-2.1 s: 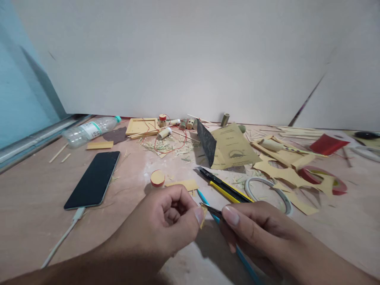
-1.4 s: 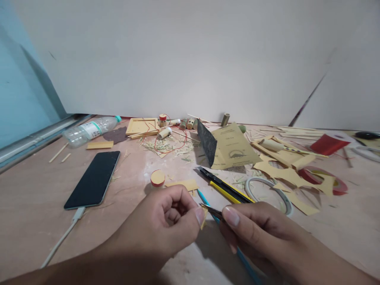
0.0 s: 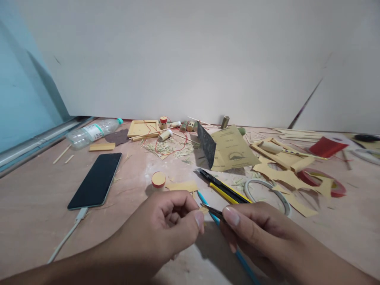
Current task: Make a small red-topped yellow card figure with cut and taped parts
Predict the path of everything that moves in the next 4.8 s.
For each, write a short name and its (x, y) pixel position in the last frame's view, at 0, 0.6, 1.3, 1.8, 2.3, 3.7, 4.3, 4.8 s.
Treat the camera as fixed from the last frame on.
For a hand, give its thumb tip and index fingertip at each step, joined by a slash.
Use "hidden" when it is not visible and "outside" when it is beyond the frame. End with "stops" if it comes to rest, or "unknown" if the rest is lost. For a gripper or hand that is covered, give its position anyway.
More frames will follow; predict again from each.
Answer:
pink-handled thread snips: (220, 214) (228, 201) (235, 215) (229, 212) (222, 214) (222, 217) (221, 220) (221, 220)
small curved yellow card piece: (204, 211) (206, 217) (212, 225) (213, 224) (206, 213) (207, 216) (208, 218) (208, 219)
left hand: (217, 219)/(200, 230) (219, 232)/(204, 236) (215, 221)/(206, 229) (216, 224)/(215, 249) (211, 212)/(215, 241) (217, 216)/(214, 244) (216, 217)/(211, 248) (217, 220)/(210, 251)
right hand: (220, 204)/(238, 254) (217, 209)/(222, 233) (204, 230)/(223, 236) (213, 216)/(227, 244) (223, 207)/(238, 254) (221, 207)/(245, 255) (219, 213)/(245, 255) (219, 217)/(236, 258)

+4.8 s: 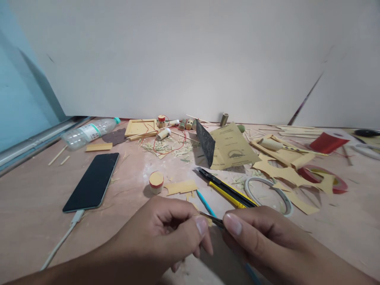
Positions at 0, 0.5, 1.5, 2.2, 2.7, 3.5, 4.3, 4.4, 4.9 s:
pink-handled thread snips: (220, 222) (226, 203) (232, 225) (219, 225) (219, 227) (217, 226) (216, 225) (217, 225) (237, 209)
small curved yellow card piece: (207, 221) (208, 222) (212, 237) (210, 231) (210, 231) (210, 231) (209, 229) (209, 229) (208, 222)
left hand: (216, 221)/(209, 254) (217, 221)/(215, 255) (208, 247)/(214, 275) (211, 230)/(213, 265) (213, 231)/(213, 267) (213, 230)/(213, 268) (213, 228)/(214, 265) (212, 228)/(214, 265) (211, 223)/(219, 254)
right hand: (218, 219)/(237, 261) (218, 211)/(230, 239) (208, 251)/(231, 249) (220, 213)/(241, 261) (217, 218)/(230, 262) (212, 227)/(231, 268) (210, 229)/(224, 267) (210, 227)/(228, 268) (208, 223)/(227, 232)

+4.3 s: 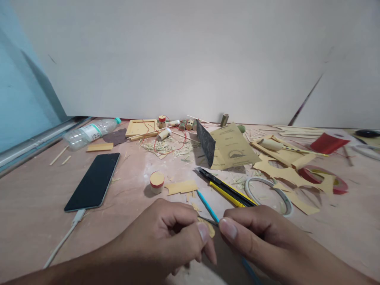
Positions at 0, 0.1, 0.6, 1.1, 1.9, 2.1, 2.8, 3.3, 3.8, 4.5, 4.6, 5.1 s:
pink-handled thread snips: (217, 224) (217, 224) (237, 208) (235, 208) (230, 206) (229, 212) (236, 199) (232, 200) (230, 207) (232, 211) (233, 205) (221, 213)
small curved yellow card piece: (210, 229) (210, 229) (208, 222) (212, 220) (210, 225) (209, 228) (213, 209) (211, 209) (209, 208) (212, 234) (213, 231) (204, 213)
small yellow card scrap: (197, 207) (197, 207) (197, 207) (197, 207) (197, 207) (197, 207) (197, 207) (197, 207) (188, 213) (214, 241) (216, 242) (208, 223)
left hand: (213, 227)/(214, 264) (212, 228)/(214, 264) (211, 222)/(219, 253) (211, 247)/(218, 234) (211, 229)/(206, 230) (211, 231)/(206, 234) (182, 237)/(173, 245) (186, 207)/(187, 204) (184, 207)/(189, 208) (217, 242)/(206, 250) (218, 246)/(206, 262) (212, 220)/(203, 244)
right hand: (210, 228)/(225, 266) (210, 226)/(229, 267) (208, 222)/(227, 231) (206, 229)/(226, 232) (202, 221)/(226, 230) (202, 224)/(229, 237) (211, 199)/(218, 219) (213, 201)/(222, 219) (212, 211)/(210, 216) (204, 224)/(224, 237) (211, 209)/(228, 233) (216, 212)/(234, 247)

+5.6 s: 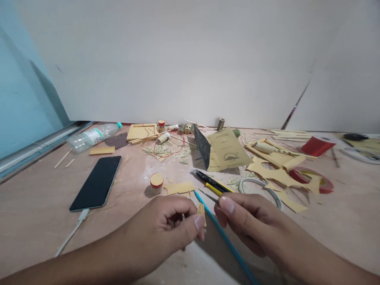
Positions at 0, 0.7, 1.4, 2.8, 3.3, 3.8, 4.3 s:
pink-handled thread snips: (217, 202) (223, 206) (225, 205) (210, 205) (228, 206) (228, 206) (218, 199)
small curved yellow card piece: (201, 211) (207, 228) (207, 222) (199, 203) (198, 202) (202, 211) (197, 197)
small yellow card scrap: (202, 217) (209, 234) (207, 224) (201, 209) (201, 207) (204, 214) (198, 199)
left hand: (206, 216)/(200, 240) (210, 225)/(204, 230) (214, 227)/(206, 225) (204, 200)/(191, 214) (205, 199)/(192, 213) (210, 208)/(196, 218) (201, 197)/(190, 213)
right hand: (215, 195)/(230, 231) (199, 225)/(220, 232) (203, 222)/(221, 226) (209, 201)/(230, 235) (201, 217)/(216, 224) (201, 226)/(214, 224) (217, 190)/(214, 225)

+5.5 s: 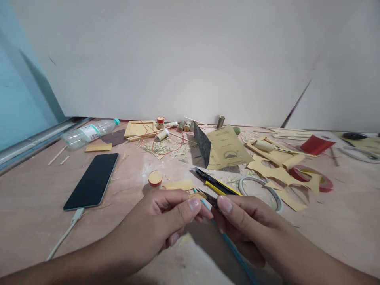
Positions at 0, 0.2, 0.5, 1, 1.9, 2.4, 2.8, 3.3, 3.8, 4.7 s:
pink-handled thread snips: (215, 202) (215, 202) (215, 202) (213, 203) (216, 208) (216, 208) (216, 208) (215, 211) stops
small curved yellow card piece: (198, 196) (198, 196) (198, 196) (199, 197) (201, 204) (200, 203) (201, 204) (201, 207) (204, 217) (204, 215)
small yellow card scrap: (199, 197) (199, 197) (199, 197) (200, 198) (202, 205) (201, 205) (202, 206) (202, 209) (206, 219) (206, 217)
left hand: (205, 197)/(211, 218) (205, 197)/(211, 218) (204, 197)/(210, 219) (204, 198)/(208, 222) (207, 201)/(209, 234) (207, 199)/(209, 229) (206, 202)/(208, 233) (204, 205)/(204, 237) (206, 214)/(201, 250) (207, 212)/(203, 247)
right hand: (212, 194)/(228, 231) (212, 194)/(225, 230) (212, 194)/(226, 232) (211, 197)/(230, 232) (216, 198)/(231, 243) (216, 199)/(222, 242) (216, 206)/(228, 248) (214, 211)/(228, 248) (213, 213)/(238, 252) (214, 216)/(230, 251)

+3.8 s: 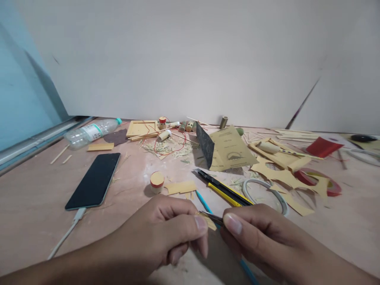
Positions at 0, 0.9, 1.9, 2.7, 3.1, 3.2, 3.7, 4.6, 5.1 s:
pink-handled thread snips: (220, 220) (220, 217) (234, 212) (223, 201) (219, 204) (218, 204) (218, 207) stops
small curved yellow card piece: (208, 221) (208, 219) (212, 228) (201, 205) (198, 199) (199, 199) (202, 201) (201, 202) (203, 204)
small yellow card scrap: (210, 223) (210, 221) (212, 228) (202, 207) (200, 201) (201, 201) (202, 202) (203, 204) (204, 206)
left hand: (210, 218)/(204, 255) (211, 216)/(207, 252) (214, 219)/(203, 223) (204, 199)/(192, 214) (199, 195)/(187, 213) (199, 196)/(189, 213) (203, 196)/(189, 215) stops
right hand: (218, 217)/(243, 258) (219, 220)/(234, 257) (211, 226)/(230, 236) (225, 192)/(221, 230) (218, 196)/(230, 236) (217, 196)/(229, 237) (216, 198)/(235, 240) (216, 201)/(236, 242) (214, 205)/(240, 241)

